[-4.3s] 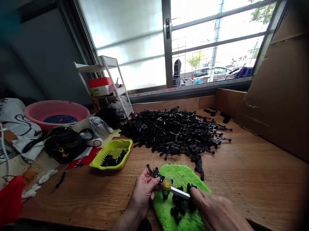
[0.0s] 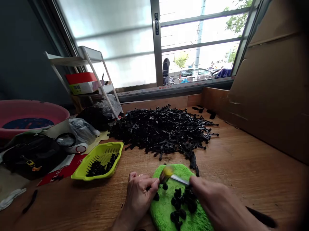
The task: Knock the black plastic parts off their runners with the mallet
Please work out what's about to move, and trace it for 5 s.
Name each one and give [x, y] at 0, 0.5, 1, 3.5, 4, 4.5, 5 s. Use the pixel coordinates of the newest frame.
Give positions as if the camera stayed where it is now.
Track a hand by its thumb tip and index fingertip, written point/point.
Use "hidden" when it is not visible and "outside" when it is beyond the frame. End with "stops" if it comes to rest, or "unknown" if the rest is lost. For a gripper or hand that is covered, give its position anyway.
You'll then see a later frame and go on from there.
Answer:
yellow-headed mallet: [183, 182] [186, 185] [193, 187] hidden hidden [208, 151] [213, 151]
black plastic runner with parts: [161, 183] [162, 183] [161, 183] [140, 176] hidden hidden hidden
left hand: [159, 182]/[161, 191] [160, 184]/[163, 186] [160, 181]/[162, 184] [133, 176]/[141, 178] unknown

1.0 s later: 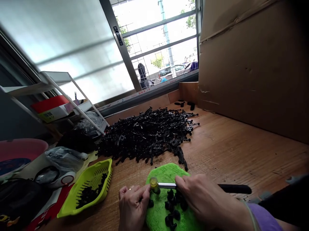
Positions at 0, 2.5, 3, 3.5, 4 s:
yellow-headed mallet: [177, 186] hidden hidden [190, 143] [194, 143]
black plastic runner with parts: [152, 191] [129, 191] hidden hidden hidden
left hand: [149, 189]/[154, 191] [120, 194]/[131, 193] unknown

